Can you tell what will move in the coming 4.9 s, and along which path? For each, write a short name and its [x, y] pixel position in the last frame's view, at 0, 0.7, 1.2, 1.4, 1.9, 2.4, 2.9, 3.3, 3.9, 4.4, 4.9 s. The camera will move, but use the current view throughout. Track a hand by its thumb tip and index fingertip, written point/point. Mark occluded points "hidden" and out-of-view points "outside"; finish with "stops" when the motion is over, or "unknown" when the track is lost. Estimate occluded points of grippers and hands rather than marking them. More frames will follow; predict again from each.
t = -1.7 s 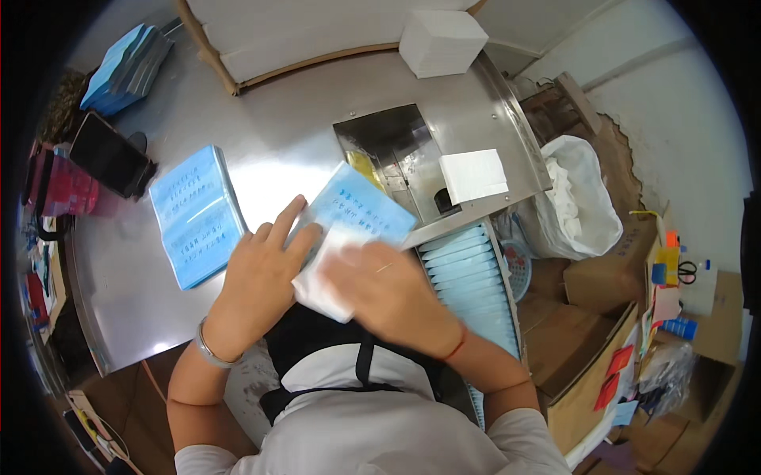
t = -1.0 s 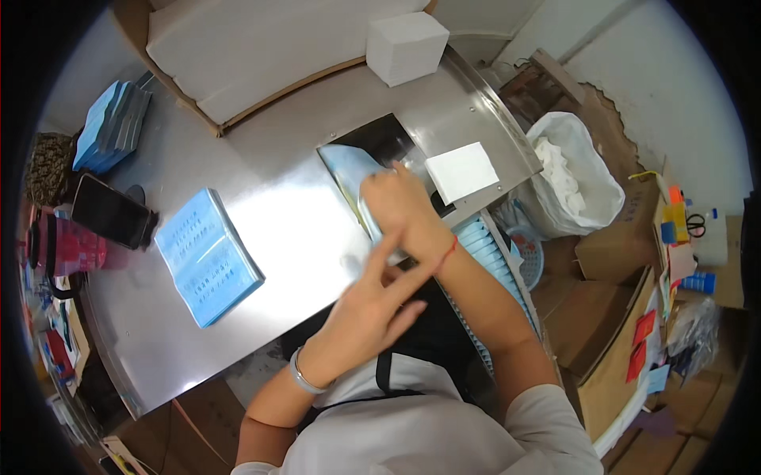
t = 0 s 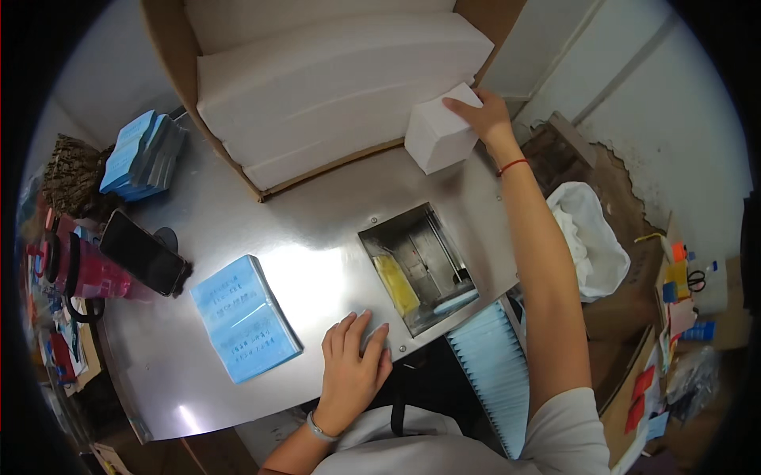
block of white tissues: [441, 135] [444, 133] [482, 203] [489, 209] [495, 233] stops
blue printed plastic sleeve: hidden hidden hidden hidden [243, 292] [235, 293] [372, 311] [367, 303] [378, 310] [383, 314] [389, 308]
folded white tissue: hidden hidden hidden hidden hidden [485, 231] [424, 291] [373, 308] [392, 336] [394, 339] [399, 332]
folded white tissue: hidden hidden hidden hidden hidden hidden hidden hidden [503, 223] [543, 238] [521, 219]
left hand: [379, 351]/[383, 325] [378, 348]/[384, 325] [361, 337]/[365, 321] [283, 336]/[278, 314] [238, 321]/[223, 293] [232, 321]/[220, 312] [364, 343]/[358, 321] [363, 341]/[364, 321] [379, 347]/[365, 318] [370, 347]/[367, 320] [369, 347]/[365, 322]
right hand: [441, 96]/[459, 94] [426, 113]/[449, 92] [454, 227]/[471, 182] [456, 235]/[472, 191] [465, 236]/[483, 215] [482, 234]/[485, 230] [437, 323]/[426, 307] [403, 312]/[393, 295] [501, 248]/[499, 223] [522, 261]/[533, 231] [489, 236]/[498, 218]

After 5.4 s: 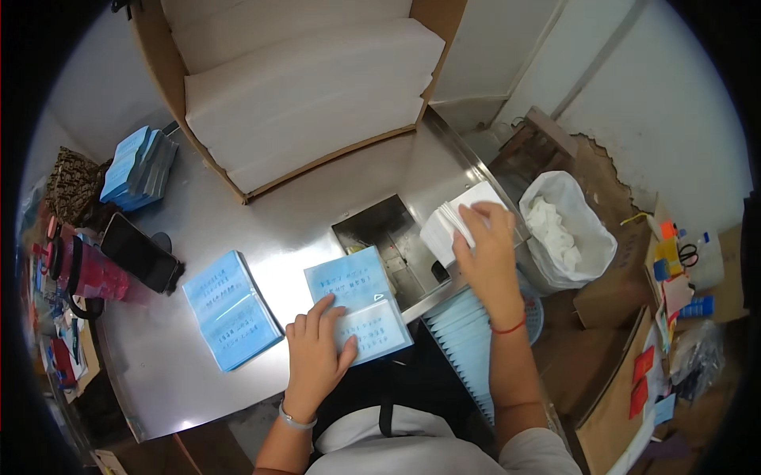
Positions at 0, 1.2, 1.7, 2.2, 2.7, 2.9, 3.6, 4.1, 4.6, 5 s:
blue printed plastic sleeve: [358, 305] [415, 257] hidden hidden hidden hidden hidden hidden hidden hidden
blue printed plastic sleeve: [232, 309] [224, 306] [347, 299] [343, 309] [352, 298] [355, 288] [416, 256] hidden hidden hidden
folded white tissue: hidden [465, 216] [358, 348] [319, 292] hidden hidden hidden hidden hidden hidden
folded white tissue: hidden hidden hidden [461, 218] [353, 344] [365, 288] hidden hidden hidden hidden
blue printed plastic sleeve: hidden hidden hidden hidden hidden [228, 315] [227, 304] [342, 299] [335, 309] [346, 299]
folded white tissue: hidden hidden hidden hidden hidden hidden [466, 217] [335, 340] [317, 287] [347, 320]
left hand: [346, 342]/[339, 315] [232, 328]/[218, 319] [334, 337]/[330, 317] [353, 335]/[343, 306] [335, 337]/[340, 305] [364, 336]/[371, 291] [232, 328]/[221, 321] [320, 342]/[314, 310] [329, 335]/[328, 303] [351, 335]/[332, 310]
right hand: [461, 234]/[462, 210] [451, 238]/[451, 222] [370, 349]/[350, 340] [446, 241]/[448, 225] [383, 330]/[365, 313] [369, 297]/[358, 284] [442, 240]/[446, 226] [342, 350]/[330, 342] [428, 241]/[435, 232] [443, 245]/[443, 225]

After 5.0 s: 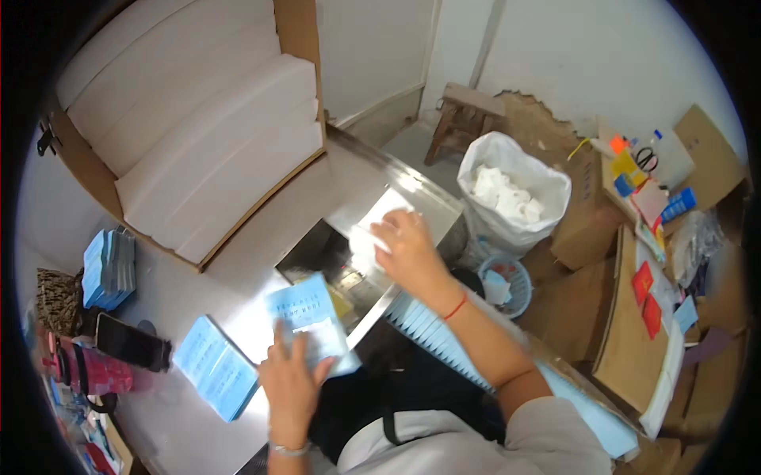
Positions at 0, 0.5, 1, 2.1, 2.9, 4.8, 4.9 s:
blue printed plastic sleeve: [309, 325] [312, 308] [353, 265] hidden hidden hidden hidden
blue printed plastic sleeve: hidden [218, 372] [217, 358] [306, 332] [305, 321] hidden hidden
folded white tissue: hidden hidden [379, 216] [305, 321] hidden hidden hidden
folded white tissue: hidden hidden hidden [380, 222] [329, 360] hidden hidden
left hand: [327, 357]/[302, 340] [333, 360]/[331, 320] [242, 374]/[211, 358] [323, 362]/[308, 338] [316, 361]/[308, 327] [305, 353]/[296, 345] [293, 357]/[283, 350]
right hand: [378, 245]/[370, 227] [317, 322]/[314, 316] [368, 240]/[368, 227] [371, 253]/[366, 237] [340, 346]/[323, 342] [542, 46]/[531, 37] [508, 83]/[500, 81]

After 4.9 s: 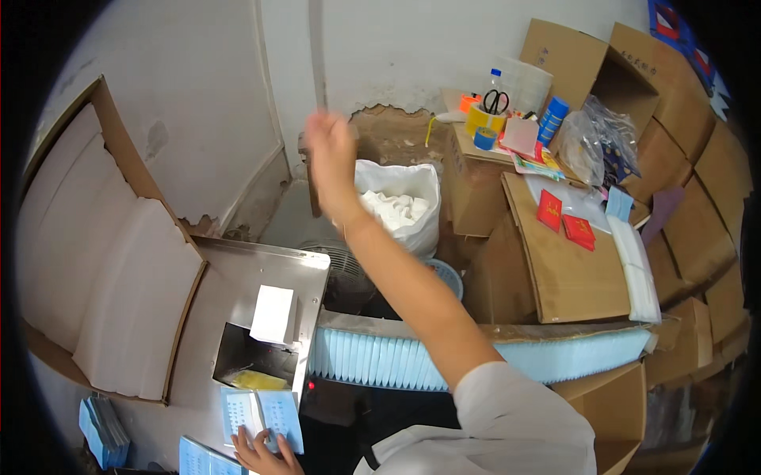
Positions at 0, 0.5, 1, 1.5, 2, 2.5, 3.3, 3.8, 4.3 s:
blue printed plastic sleeve: [262, 420] [259, 419] [262, 420] [260, 408] [273, 405] [264, 376] [276, 353] hidden hidden
folded white tissue: [246, 416] [243, 414] [246, 416] [240, 417] [294, 419] hidden hidden hidden hidden
folded white tissue: hidden hidden hidden [276, 295] [266, 375] hidden hidden hidden hidden
blue printed plastic sleeve: hidden hidden hidden hidden hidden [208, 468] [272, 406] [274, 405] [272, 399]
folded white tissue: hidden hidden hidden hidden hidden hidden [269, 320] [266, 405] [282, 416]
left hand: [271, 438]/[261, 436] [271, 436]/[261, 435] [273, 439]/[266, 437] [283, 419]/[256, 412] [284, 434]/[258, 417] [279, 444]/[257, 432] [300, 422]/[275, 411] [291, 431]/[278, 416] [293, 418]/[259, 410]
right hand: [309, 129]/[306, 129] [269, 344]/[247, 314] [265, 346]/[250, 316] [277, 322]/[272, 315] [286, 378]/[265, 375] [266, 377]/[272, 369] [287, 334]/[265, 329] [278, 348]/[265, 344] [293, 320]/[276, 313]

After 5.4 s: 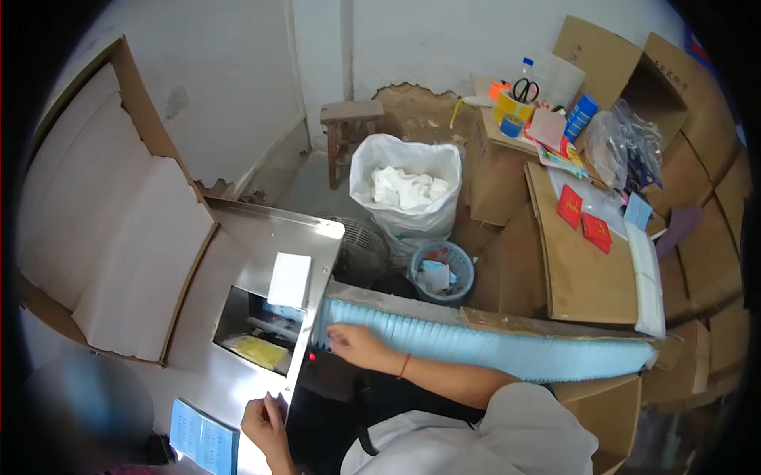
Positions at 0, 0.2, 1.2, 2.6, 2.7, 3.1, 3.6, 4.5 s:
blue printed plastic sleeve: [203, 437] [203, 437] [205, 438] [270, 373] [267, 379] [252, 343] [253, 328] hidden
folded white tissue: hidden hidden hidden [291, 273] [286, 320] hidden hidden hidden
long stack of white tissues: hidden hidden hidden [128, 278] [128, 278] [128, 278] [125, 268] [127, 257]
left hand: [265, 395]/[275, 412] [265, 396]/[272, 408] [226, 454]/[208, 450] [302, 396]/[277, 386] [292, 402]/[268, 381] [283, 374]/[251, 343] [142, 326]/[102, 341] [141, 309]/[107, 297]
right hand: [333, 338]/[328, 338] [335, 344]/[338, 343] [298, 297]/[289, 285] [302, 291]/[287, 282] [296, 330]/[277, 323] [272, 346]/[276, 346] [186, 169]/[179, 161] [196, 212]/[181, 181]

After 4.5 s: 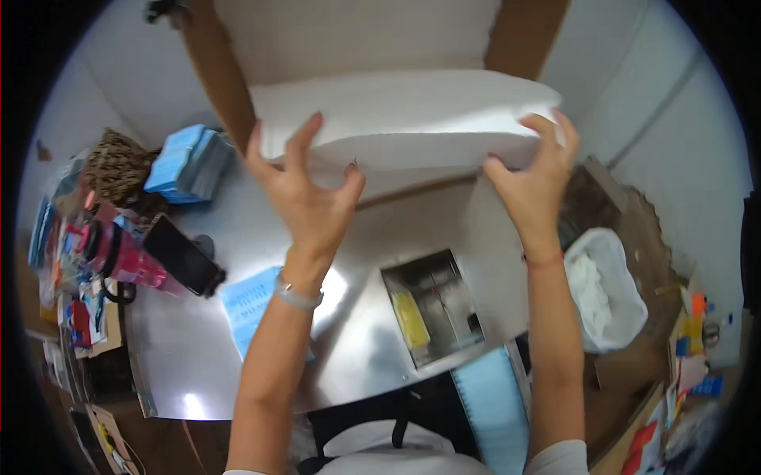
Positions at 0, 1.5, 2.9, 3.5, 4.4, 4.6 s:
long stack of white tissues: [404, 119] [529, 299] [541, 310] [572, 331] [517, 295] [520, 304]
left hand: [347, 170]/[322, 121] [404, 110]/[409, 103] [499, 334]/[521, 282] [487, 269]/[480, 251] [301, 339]/[280, 303] [454, 360]/[469, 313]
right hand: [501, 161]/[525, 126] [526, 357]/[545, 346] [532, 347]/[561, 331] [530, 356]/[573, 346] [487, 310]/[511, 289] [508, 319]/[526, 292]

